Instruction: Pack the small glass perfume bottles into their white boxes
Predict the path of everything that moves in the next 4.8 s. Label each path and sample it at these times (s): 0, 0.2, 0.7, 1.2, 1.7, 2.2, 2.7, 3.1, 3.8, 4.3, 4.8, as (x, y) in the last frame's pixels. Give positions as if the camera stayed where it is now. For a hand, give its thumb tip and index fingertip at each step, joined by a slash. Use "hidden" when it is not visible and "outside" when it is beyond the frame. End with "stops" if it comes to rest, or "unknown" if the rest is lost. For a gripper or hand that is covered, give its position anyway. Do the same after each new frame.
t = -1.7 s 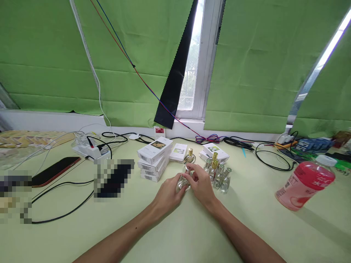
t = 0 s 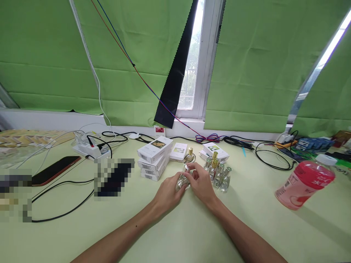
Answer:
silver-capped glass perfume bottle: (182, 180) (182, 180) (183, 180) (182, 179) (183, 180) (184, 180) (182, 174) (183, 173) (193, 169) (197, 167) (197, 167)
left hand: (186, 184)/(187, 178) (186, 184)/(187, 179) (186, 184)/(187, 178) (186, 184)/(187, 177) (186, 184)/(186, 179) (185, 185)/(185, 181) (183, 179)/(182, 170) (182, 177)/(180, 171) (192, 175)/(192, 169) (193, 167)/(194, 164) (190, 154)/(191, 154)
right hand: (185, 171)/(185, 168) (185, 172)/(184, 166) (188, 170)/(182, 166) (186, 171)/(185, 168) (185, 170)/(186, 168) (187, 170)/(188, 164) (202, 163)/(200, 165) (218, 150)/(220, 159) (226, 184)/(220, 165) (223, 182)/(216, 164) (221, 182)/(215, 164)

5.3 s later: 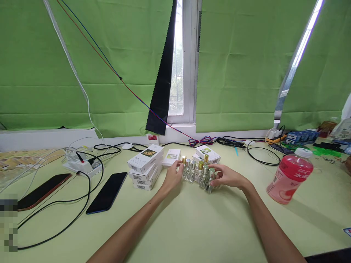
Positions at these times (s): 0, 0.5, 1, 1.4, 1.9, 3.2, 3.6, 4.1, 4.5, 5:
silver-capped glass perfume bottle: (188, 172) (182, 174) (175, 174) stops
gold-capped glass perfume bottle: (183, 169) (175, 172) (169, 175) stops
bunch of four glass perfume bottles: (203, 176) (196, 176) (191, 174) (190, 173) (190, 173) (190, 173) (190, 173) (190, 171) stops
gold-capped glass perfume bottle: (206, 162) (206, 162) (206, 162) (206, 164) (207, 166) (204, 173) (205, 173) (204, 171) stops
left hand: (184, 164)/(185, 164) (179, 171)/(177, 167) (178, 180)/(168, 168) (176, 181)/(166, 169) (176, 182)/(166, 170) (176, 184)/(168, 169) (177, 185)/(168, 169) (177, 185)/(169, 169) (176, 181)/(170, 169) (175, 180)/(170, 168)
right hand: (209, 184)/(205, 167) (204, 185)/(199, 173) (200, 178)/(196, 167) (203, 165)/(206, 167) (207, 168)/(211, 170) (200, 181)/(209, 180) (199, 181)/(209, 179) (200, 177)/(208, 176) stops

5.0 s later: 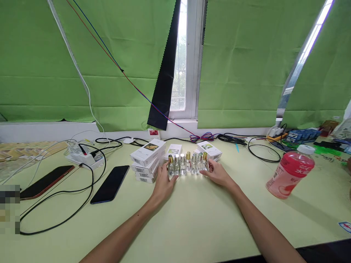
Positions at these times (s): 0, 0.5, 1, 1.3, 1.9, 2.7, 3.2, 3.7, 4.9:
gold-capped glass perfume bottle: (171, 167) (171, 166) (171, 166) (171, 166) (171, 165) (171, 165) (170, 166) (168, 158) (168, 158)
bunch of four glass perfume bottles: (191, 164) (191, 164) (191, 164) (191, 164) (190, 163) (190, 163) (190, 164) (190, 157) (190, 157)
left hand: (176, 174)/(171, 162) (178, 173)/(170, 161) (180, 172)/(170, 161) (180, 170)/(170, 160) (179, 170)/(171, 160) (181, 171)/(172, 159) (180, 172)/(170, 160) (179, 171)/(167, 157) (153, 155)/(142, 149)
right hand: (200, 171)/(208, 169) (198, 172)/(207, 169) (197, 171)/(205, 168) (197, 170)/(207, 170) (197, 168)/(206, 169) (197, 169)/(206, 169) (197, 170)/(205, 170) (198, 165)/(208, 169) (192, 169)/(198, 176)

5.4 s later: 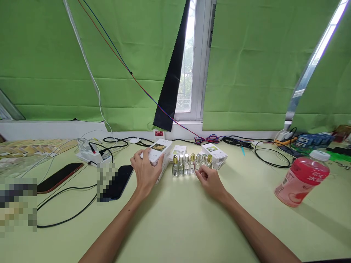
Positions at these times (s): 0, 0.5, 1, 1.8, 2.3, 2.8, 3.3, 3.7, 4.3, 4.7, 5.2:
white perfume box with yellow flower picture: (156, 151) (187, 165) (187, 169) (189, 174) (188, 174) (187, 175) (188, 175) (189, 175) (189, 175) (191, 175) (192, 176)
left hand: (161, 155)/(151, 148) (187, 174)/(180, 160) (189, 180)/(184, 160) (194, 186)/(187, 159) (192, 185)/(186, 157) (191, 183)/(187, 161) (193, 184)/(183, 169) (193, 184)/(184, 169) (193, 184)/(186, 168) stops
right hand: (196, 171)/(201, 178) (205, 164)/(201, 176) (206, 164)/(203, 175) (203, 164)/(204, 175) (201, 166)/(200, 175) (197, 169)/(195, 177) (208, 162)/(204, 169) (211, 162)/(215, 154) (210, 165)/(211, 153) (213, 163)/(215, 155) (210, 164)/(212, 156)

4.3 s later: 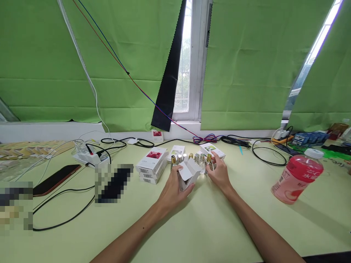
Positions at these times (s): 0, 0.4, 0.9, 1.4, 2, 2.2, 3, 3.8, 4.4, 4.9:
gold-capped glass perfume bottle: (209, 164) (210, 165) (209, 166) (209, 167) (210, 168) (211, 168) (213, 169) (210, 172) stops
white perfume box with yellow flower picture: (188, 175) (189, 175) (190, 176) (194, 183) (192, 187) (193, 187) (190, 185) (188, 183) (186, 180) (186, 178)
left hand: (191, 184)/(184, 168) (192, 185)/(184, 169) (193, 186)/(186, 170) (197, 192)/(193, 174) (196, 196)/(196, 181) (195, 197)/(196, 181) (193, 193)/(193, 177) (191, 191)/(190, 175) (190, 186)/(189, 172) (191, 183)/(188, 169)
right hand: (208, 165)/(209, 152) (211, 163)/(213, 155) (208, 163)/(210, 155) (208, 166)/(210, 158) (209, 165)/(212, 160) (210, 164)/(213, 158) (214, 158)/(218, 157) (210, 162)/(215, 160) stops

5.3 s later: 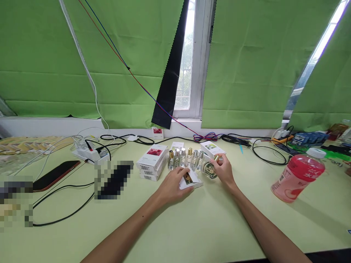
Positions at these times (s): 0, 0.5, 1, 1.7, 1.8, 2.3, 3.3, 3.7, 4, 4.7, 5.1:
gold-capped glass perfume bottle: (211, 169) (207, 172) (205, 172) (204, 172) (204, 172) (203, 172) (202, 172) stops
right hand: (210, 158)/(214, 158) (206, 160)/(209, 159) (204, 161)/(208, 159) (202, 160)/(206, 159) (202, 161)/(206, 159) (202, 161)/(205, 160) (201, 161)/(204, 160) (200, 162)/(203, 160) (199, 162)/(203, 161) (199, 161)/(202, 166) (204, 157)/(201, 166)

